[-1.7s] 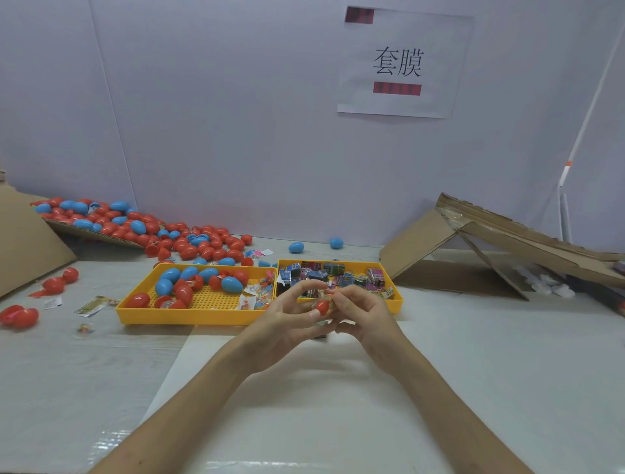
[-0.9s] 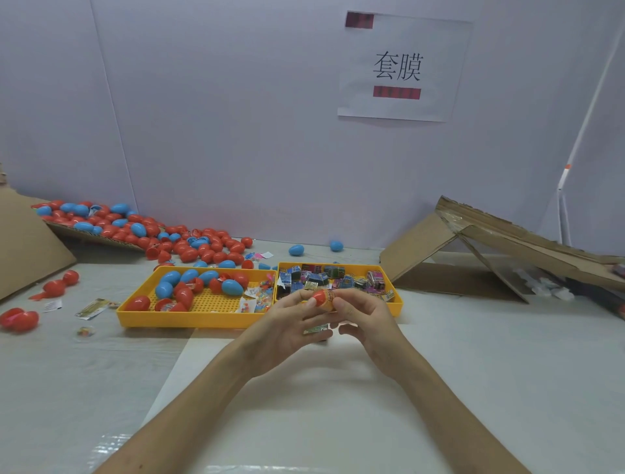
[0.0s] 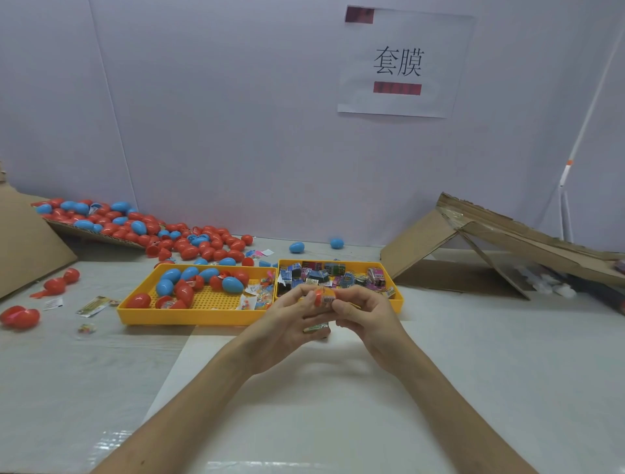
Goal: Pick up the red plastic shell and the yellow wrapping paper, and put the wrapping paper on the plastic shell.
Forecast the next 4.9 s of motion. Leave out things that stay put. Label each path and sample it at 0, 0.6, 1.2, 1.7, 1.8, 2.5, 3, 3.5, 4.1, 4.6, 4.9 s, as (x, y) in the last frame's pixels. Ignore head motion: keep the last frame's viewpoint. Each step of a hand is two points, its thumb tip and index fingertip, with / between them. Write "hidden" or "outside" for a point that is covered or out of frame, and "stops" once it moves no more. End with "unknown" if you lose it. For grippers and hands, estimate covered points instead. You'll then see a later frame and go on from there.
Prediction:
red plastic egg shell: (322, 297) (326, 304) (320, 296) (322, 298) (322, 299) (326, 303) (327, 307) (328, 310) (325, 302) stops
left hand: (320, 291)/(332, 292) (326, 299)/(338, 290) (320, 292)/(326, 281) (323, 298)/(326, 284) (324, 297)/(326, 284) (328, 301)/(337, 294) (327, 304)/(338, 299) (330, 317)/(334, 294) (327, 297)/(339, 293) (318, 294)/(337, 294) (319, 296)/(338, 291)
right hand: (332, 304)/(328, 295) (337, 301)/(334, 302) (331, 303)/(332, 298) (332, 301)/(334, 298) (333, 302)/(334, 299) (338, 307)/(338, 308) (341, 310)/(340, 309) (335, 296)/(330, 294) (342, 289)/(331, 291) (331, 303)/(333, 293) (331, 301)/(331, 295)

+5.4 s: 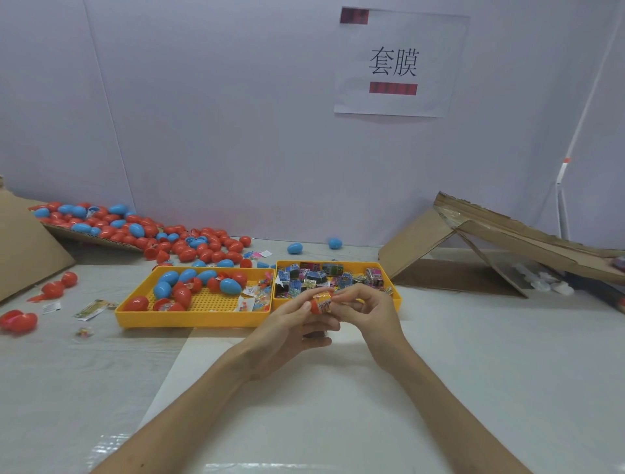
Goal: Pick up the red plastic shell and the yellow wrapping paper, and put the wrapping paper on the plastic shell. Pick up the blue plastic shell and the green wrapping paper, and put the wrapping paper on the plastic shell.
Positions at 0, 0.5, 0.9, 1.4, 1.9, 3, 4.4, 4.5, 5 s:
red plastic egg shell: (320, 304) (327, 291) (498, 222) hidden hidden hidden hidden hidden hidden
yellow wrapping sleeve: (323, 302) (330, 294) (498, 222) hidden hidden hidden hidden hidden hidden
blue plastic egg shell: (229, 286) (229, 286) (229, 286) hidden hidden (243, 289) (286, 332) (286, 331) (283, 326)
green wrapping sleeve: (314, 327) (314, 327) (314, 327) (314, 327) (309, 325) (316, 326) (312, 335) (313, 335) (351, 324)
left hand: (318, 300)/(334, 288) (274, 271)/(293, 276) (291, 292)/(300, 295) (252, 290)/(267, 275) (248, 293)/(253, 285) (241, 282)/(232, 270) (311, 336)/(308, 325) (312, 337)/(308, 325) (311, 332)/(307, 316)
right hand: (330, 305)/(333, 301) (332, 296)/(329, 288) (422, 229)/(413, 228) (342, 301)/(331, 300) (320, 334)/(312, 327) (317, 346)/(328, 336) (326, 325)/(314, 329) (326, 325)/(315, 330) (355, 309)/(346, 313)

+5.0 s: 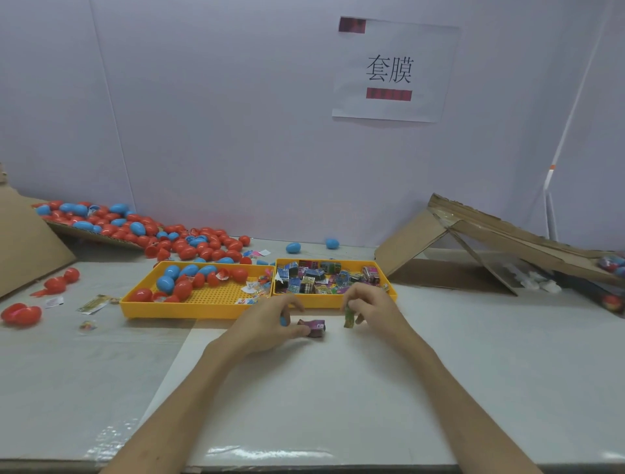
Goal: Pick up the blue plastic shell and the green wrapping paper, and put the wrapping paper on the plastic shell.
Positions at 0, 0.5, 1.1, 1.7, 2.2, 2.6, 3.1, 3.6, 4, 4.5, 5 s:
blue plastic egg shell: (284, 319) (299, 318) (296, 311) (294, 308) (300, 304) (305, 292) (311, 296) (310, 298) (314, 304) (311, 308) (314, 301)
green wrapping sleeve: (350, 316) (329, 315) (328, 302) (326, 300) (327, 300) (330, 292) (328, 294) (324, 296) (325, 299) (318, 307) (320, 300)
left hand: (311, 326)/(306, 311) (327, 316)/(327, 319) (325, 305)/(319, 317) (318, 300)/(316, 313) (304, 299)/(312, 287) (306, 282)/(311, 274) (309, 281)/(315, 287) (309, 282)/(320, 286) (315, 291)/(323, 295) (318, 294)/(316, 301) (316, 300)/(322, 290)
right hand: (353, 304)/(345, 308) (325, 315)/(325, 298) (324, 305)/(327, 310) (331, 300)/(327, 300) (333, 298)/(327, 292) (340, 293)/(332, 285) (341, 295)/(329, 287) (338, 297)/(327, 289) (330, 302)/(329, 295) (317, 311)/(320, 301) (323, 303)/(324, 296)

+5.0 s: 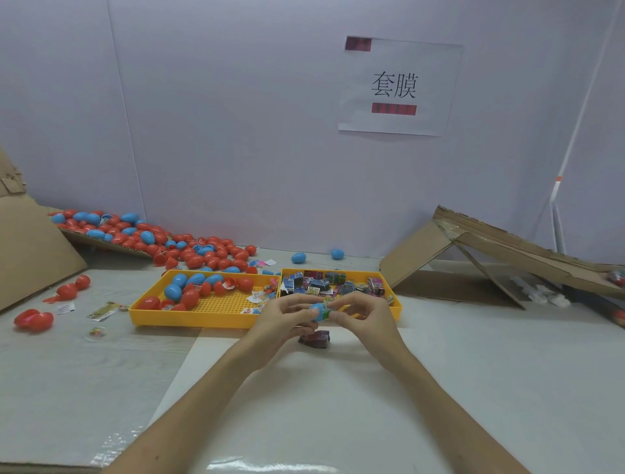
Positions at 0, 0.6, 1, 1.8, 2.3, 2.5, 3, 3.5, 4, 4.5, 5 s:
green wrapping sleeve: (324, 311) (323, 313) (322, 315) (321, 315) (327, 308) (325, 300) (319, 294) stops
left hand: (320, 311)/(326, 301) (318, 310)/(318, 304) (318, 310)/(317, 305) (318, 313)/(317, 309) (319, 308)/(322, 304) (315, 302)/(319, 301) (316, 300)/(321, 302) (316, 297)/(323, 301) (317, 300)/(326, 299) (320, 301)/(329, 300) (325, 302)/(331, 305)
right hand: (327, 313)/(328, 307) (327, 315)/(327, 310) (324, 317)/(325, 314) (325, 317)/(324, 315) (321, 315)/(323, 294) (323, 311)/(334, 292) (324, 313)/(327, 294) (325, 312)/(325, 288) (327, 311)/(328, 290) (323, 312)/(320, 285) (321, 313)/(329, 279)

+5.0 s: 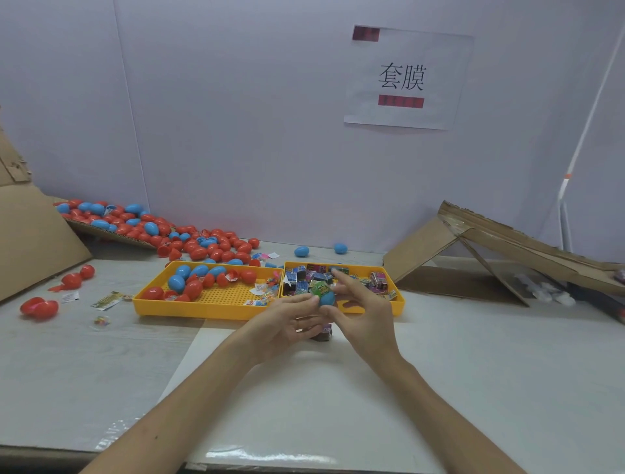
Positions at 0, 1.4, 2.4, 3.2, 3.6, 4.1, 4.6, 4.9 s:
left hand: (328, 296)/(334, 299) (327, 292)/(342, 301) (326, 292)/(345, 300) (326, 292)/(343, 304) (317, 284)/(329, 286) (321, 297)/(325, 285) (319, 299)/(320, 289) (321, 304)/(319, 292)
right hand: (324, 306)/(332, 273) (324, 315)/(329, 291) (324, 306)/(328, 294) (326, 303)/(331, 286) (332, 304)/(323, 287) (332, 293)/(329, 287) (330, 299)/(332, 286) (330, 300)/(333, 293)

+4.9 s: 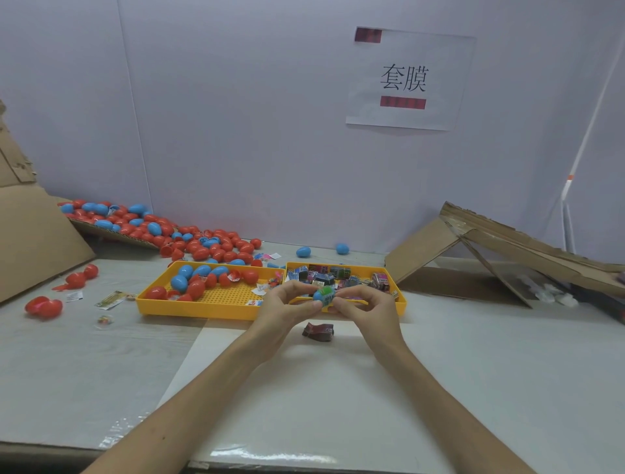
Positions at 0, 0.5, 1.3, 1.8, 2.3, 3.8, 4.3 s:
blue plastic egg shell: (324, 296) (324, 298) (328, 306) (327, 305) (326, 303) (328, 298) (536, 242)
green wrapping sleeve: (327, 293) (328, 296) (333, 302) (332, 301) (331, 300) (330, 298) (536, 242)
left hand: (323, 304)/(321, 292) (324, 309)/(321, 295) (328, 314)/(324, 302) (327, 315)/(322, 303) (326, 313)/(323, 301) (287, 276)/(290, 273) (247, 282)/(247, 266)
right hand: (333, 300)/(335, 293) (333, 304)/(333, 303) (341, 308)/(340, 310) (340, 308)/(339, 309) (339, 303)/(339, 304) (332, 294)/(331, 286) (386, 267)/(376, 265)

